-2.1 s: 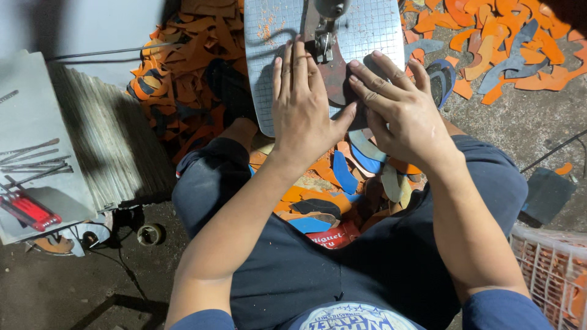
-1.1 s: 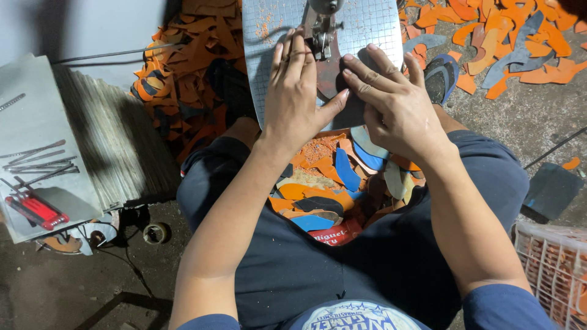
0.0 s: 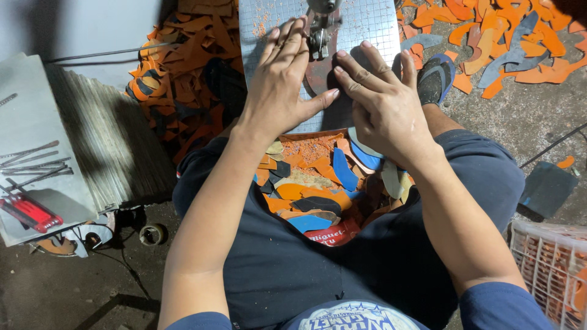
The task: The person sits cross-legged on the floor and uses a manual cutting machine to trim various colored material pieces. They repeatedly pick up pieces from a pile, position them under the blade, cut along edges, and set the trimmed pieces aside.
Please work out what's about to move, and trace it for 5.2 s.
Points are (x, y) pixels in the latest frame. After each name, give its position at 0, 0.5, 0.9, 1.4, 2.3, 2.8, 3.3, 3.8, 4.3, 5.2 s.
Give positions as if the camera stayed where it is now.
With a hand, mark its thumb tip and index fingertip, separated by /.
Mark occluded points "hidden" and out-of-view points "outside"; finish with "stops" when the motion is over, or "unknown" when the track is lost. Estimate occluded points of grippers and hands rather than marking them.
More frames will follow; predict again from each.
large curved brown piece: (324, 60) (323, 60) (323, 59) (322, 57) (327, 52) (329, 50) (329, 48) (330, 44) (331, 41) (332, 35)
left hand: (338, 93)/(301, 35) (332, 96)/(303, 38) (331, 98)/(308, 31) (325, 99)/(313, 42) (327, 92)/(297, 41) (326, 89)/(305, 55) (322, 85)/(303, 51) (319, 83)/(301, 46) (317, 82)/(300, 43) (313, 76)/(299, 41)
right hand: (364, 104)/(337, 73) (359, 104)/(333, 72) (357, 106)/(331, 72) (348, 108)/(329, 70) (376, 60)/(365, 22) (365, 48)/(344, 18) (364, 47)/(342, 11) (363, 48)/(344, 9) (359, 47)/(347, 11) (359, 48)/(350, 11)

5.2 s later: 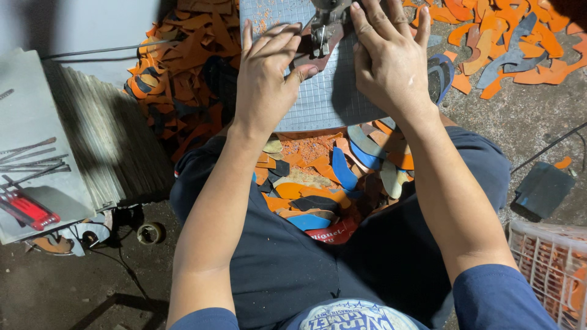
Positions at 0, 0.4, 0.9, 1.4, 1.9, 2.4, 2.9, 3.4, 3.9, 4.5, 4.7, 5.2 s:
large curved brown piece: (336, 32) (337, 30) (339, 27) (341, 25) (344, 22) (346, 19) (349, 19) (350, 18) (355, 15) (390, 3) (408, 12) (411, 73)
small dark brown offcut: hidden hidden hidden hidden hidden hidden hidden hidden (304, 25) (271, 8) (245, 56) (229, 70)
left hand: (315, 74)/(302, 38) (317, 71)/(306, 37) (315, 67)/(302, 42) (316, 63)/(302, 41) (316, 61)/(306, 42) (317, 58)/(306, 40) (316, 47)/(310, 29) (312, 42)/(306, 24) (309, 37)/(300, 10) outside/(286, 9) (262, 38)/(262, 44) (258, 54)/(254, 50)
right hand: (363, 47)/(354, 8) (364, 45)/(356, 5) (365, 45)/(358, 3) (365, 45)/(360, 3) (366, 46)/(362, 3) (365, 45)/(365, 3) (371, 46)/(373, 8) (370, 46)/(373, 5) (375, 41)/(376, 1) (384, 6)/outside (398, 32)/outside (438, 104)/(440, 68)

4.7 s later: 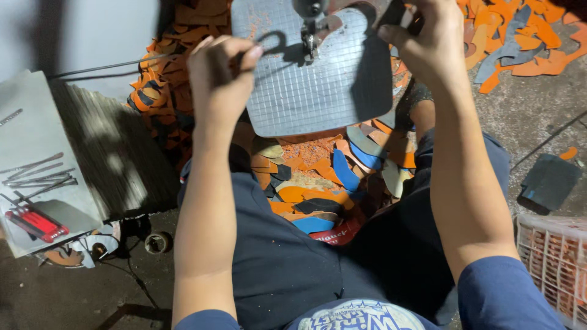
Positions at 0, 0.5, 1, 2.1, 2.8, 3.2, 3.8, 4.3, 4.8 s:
large curved brown piece: (394, 14) (400, 73) (367, 79) (510, 32) (495, 42) (480, 51) stops
small brown crescent offcut: (331, 25) (331, 25) (331, 25) (271, 67) (274, 71) hidden hidden hidden hidden
small dark brown offcut: (237, 62) (221, 77) (256, 93) (250, 82) (249, 85) hidden hidden hidden hidden
curved bright blue piece: (345, 171) (345, 171) (345, 171) (345, 171) (345, 171) (345, 171) (337, 157) (352, 138) (341, 152)
left hand: (252, 45)/(252, 50) (247, 60)/(244, 57) (282, 82)/(278, 73) (274, 80)/(267, 61) (262, 78)/(263, 62) (188, 51)/(150, 20) (314, 183)/(320, 165) (308, 188)/(314, 171) (316, 184)/(316, 168)
right hand: (385, 33)/(396, 1) (426, 101)/(426, 66) (390, 102)/(397, 80) (522, 39)/(518, 16) (560, 49)/outside (509, 55)/(505, 42) (333, 173)/(342, 164) (337, 145)/(344, 139) (310, 171)/(317, 158)

